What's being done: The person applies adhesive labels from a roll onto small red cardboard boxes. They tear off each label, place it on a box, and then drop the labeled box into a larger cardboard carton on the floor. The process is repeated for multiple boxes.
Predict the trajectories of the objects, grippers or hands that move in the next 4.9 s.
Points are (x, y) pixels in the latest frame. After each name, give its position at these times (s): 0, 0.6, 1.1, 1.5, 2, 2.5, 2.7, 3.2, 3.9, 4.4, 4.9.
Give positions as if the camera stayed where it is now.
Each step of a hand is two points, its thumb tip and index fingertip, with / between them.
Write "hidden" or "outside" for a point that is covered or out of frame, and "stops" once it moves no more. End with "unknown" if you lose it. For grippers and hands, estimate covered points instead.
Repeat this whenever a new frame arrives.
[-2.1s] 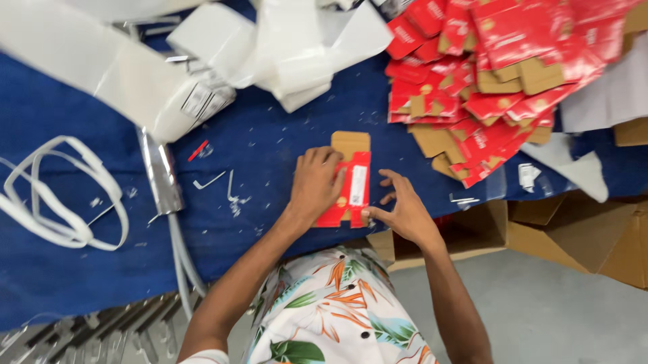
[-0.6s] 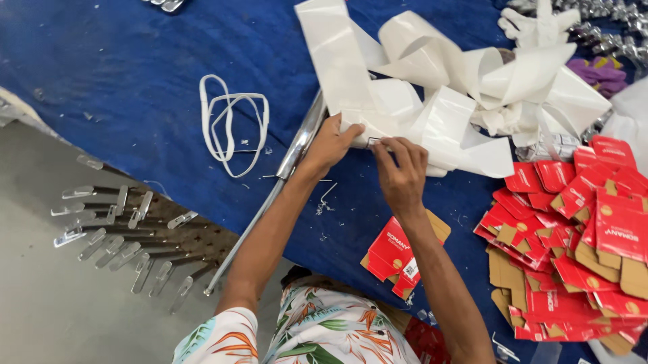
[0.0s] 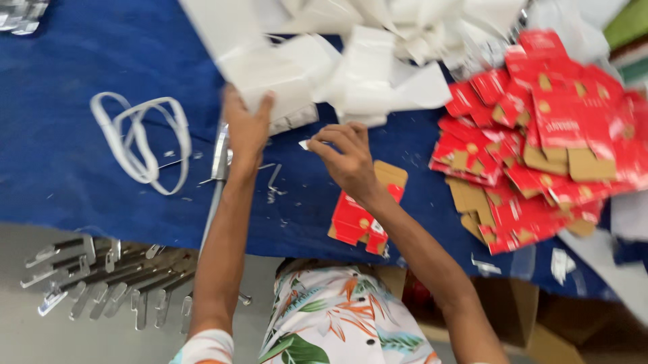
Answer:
flat red cardboard box: (364, 210) (368, 200) (372, 204) (436, 227) (456, 293) hidden hidden hidden hidden hidden hidden
flat red cardboard box: (575, 129) (575, 129) (575, 129) (575, 129) (575, 129) (580, 129) (577, 123) (380, 182) (359, 203) (359, 203) (362, 178)
roll of small labels with trailing backing strip: (281, 103) (295, 90) (295, 90) (295, 90) (295, 90) (295, 90) (295, 90) (295, 90) (298, 84) (293, 87) (279, 77)
small white label: (306, 145) (402, 172) (392, 179) (465, 199) hidden hidden hidden hidden hidden hidden hidden
left hand: (271, 98)/(244, 86) (403, 215)/(404, 194) (392, 199)/(405, 191) (458, 216)/(470, 208) (444, 189)/(446, 166) (405, 192)/(403, 176) (395, 180)/(391, 163) (369, 202)/(355, 179) (292, 84)/(281, 66) (285, 76)/(274, 56) (364, 178)/(355, 146)
right hand: (322, 149)/(319, 143) (398, 173)/(403, 156) (398, 183)/(410, 154) (446, 245)/(453, 230) (520, 290)/(514, 295) (523, 147)/(596, 133) (519, 158)/(598, 119) (408, 182)/(368, 160) (311, 102)/(303, 82) (299, 110)/(295, 104) (390, 146)/(394, 144)

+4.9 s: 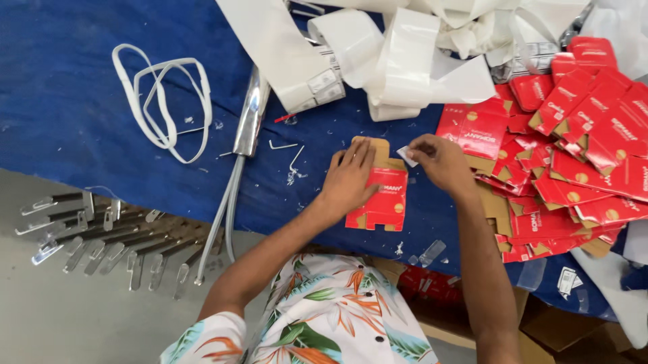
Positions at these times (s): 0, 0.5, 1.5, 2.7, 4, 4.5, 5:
flat red cardboard box: (378, 190) (377, 186) (375, 189) (373, 188) (474, 289) hidden hidden
flat red cardboard box: (473, 129) (473, 129) (473, 129) (473, 129) (473, 129) (446, 110) (366, 162)
small white label: (407, 156) (376, 137) (367, 156) (367, 156) (496, 266) hidden hidden
long white barcode label: hidden hidden hidden (363, 189) (462, 280) hidden hidden
left hand: (376, 185)/(371, 150) (380, 191)/(363, 150) (384, 119)/(372, 104) (361, 151)/(359, 141) (392, 173)/(393, 162) (436, 159)/(406, 119) (343, 146)/(350, 126)
right hand: (408, 154)/(412, 151) (376, 135)/(379, 131) (403, 135)/(417, 122) (366, 177)/(378, 167) (472, 303)/(474, 291) (500, 262)/(501, 259) (465, 197)/(466, 191)

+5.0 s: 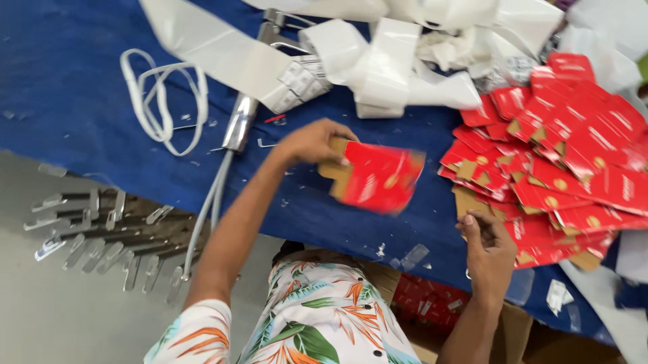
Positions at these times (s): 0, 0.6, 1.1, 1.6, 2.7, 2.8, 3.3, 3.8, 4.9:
flat red cardboard box: (373, 176) (318, 203) (318, 203) (318, 203) (312, 187) (315, 189) (322, 199) (322, 199) (322, 180)
roll of small labels with trailing backing strip: (299, 83) (289, 87) (290, 76) (313, 90) stops
roll of long labels with looped white backing: (385, 79) (385, 79) (385, 79) (385, 79) (385, 79) (385, 79) (383, 98) (393, 90) (395, 93)
small white label: hidden hidden hidden (317, 87) (315, 160) (317, 161) hidden hidden (314, 150)
long white barcode label: hidden hidden hidden hidden hidden hidden hidden (389, 103) (348, 175)
left hand: (350, 160)/(357, 142) (300, 98)/(264, 77) (303, 72)/(299, 59) (305, 69)/(300, 59) (345, 188)/(335, 171) (347, 188)/(338, 171) (376, 121)/(365, 109) (387, 73)/(383, 91) (319, 171)/(318, 158)
right hand: (466, 216)/(467, 211) (339, 93)/(343, 81) (313, 99)/(307, 82) (312, 119)/(306, 112) (316, 162)/(320, 118) (322, 161)/(323, 115) (392, 143)/(400, 129) (382, 110)/(391, 92) (348, 165)/(355, 155)

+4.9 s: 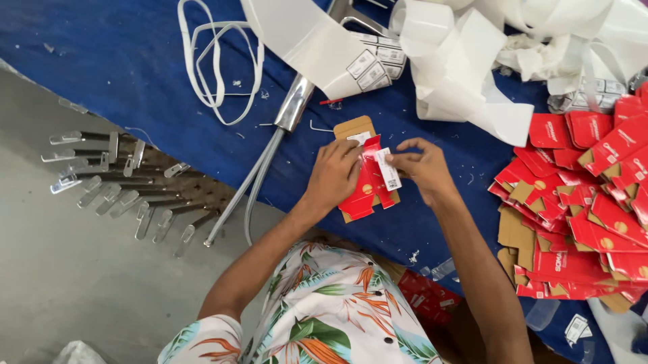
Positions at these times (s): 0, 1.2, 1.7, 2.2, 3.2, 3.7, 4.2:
flat red cardboard box: (364, 172) (366, 186) (501, 349) hidden hidden hidden hidden
flat red cardboard box: hidden hidden hidden hidden outside (579, 219) (474, 154)
small white label: (358, 139) (372, 157) outside hidden hidden hidden hidden
long white barcode label: (388, 169) (384, 187) outside hidden hidden hidden hidden
left hand: (361, 161)/(362, 147) (354, 168)/(350, 142) (433, 186)/(441, 169) (427, 200)/(433, 188) (366, 168)/(367, 161) (419, 196)/(427, 166) (404, 161)/(412, 167)
right hand: (390, 158)/(398, 148) (366, 196)/(398, 175) (502, 359)/(503, 351) (509, 326)/(505, 321) (616, 241)/(612, 241) (511, 245)/(524, 239) (404, 189)/(432, 165)

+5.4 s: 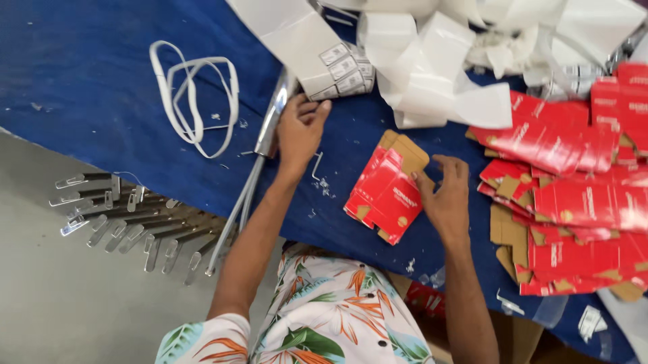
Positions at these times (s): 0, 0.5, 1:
roll of small labels with trailing backing strip: (342, 71) (360, 107) (359, 99)
left hand: (327, 103)/(310, 94) (352, 98)/(351, 88) (355, 87)/(354, 83)
right hand: (414, 176)/(433, 158) (363, 117)/(369, 94) (361, 117)/(364, 108)

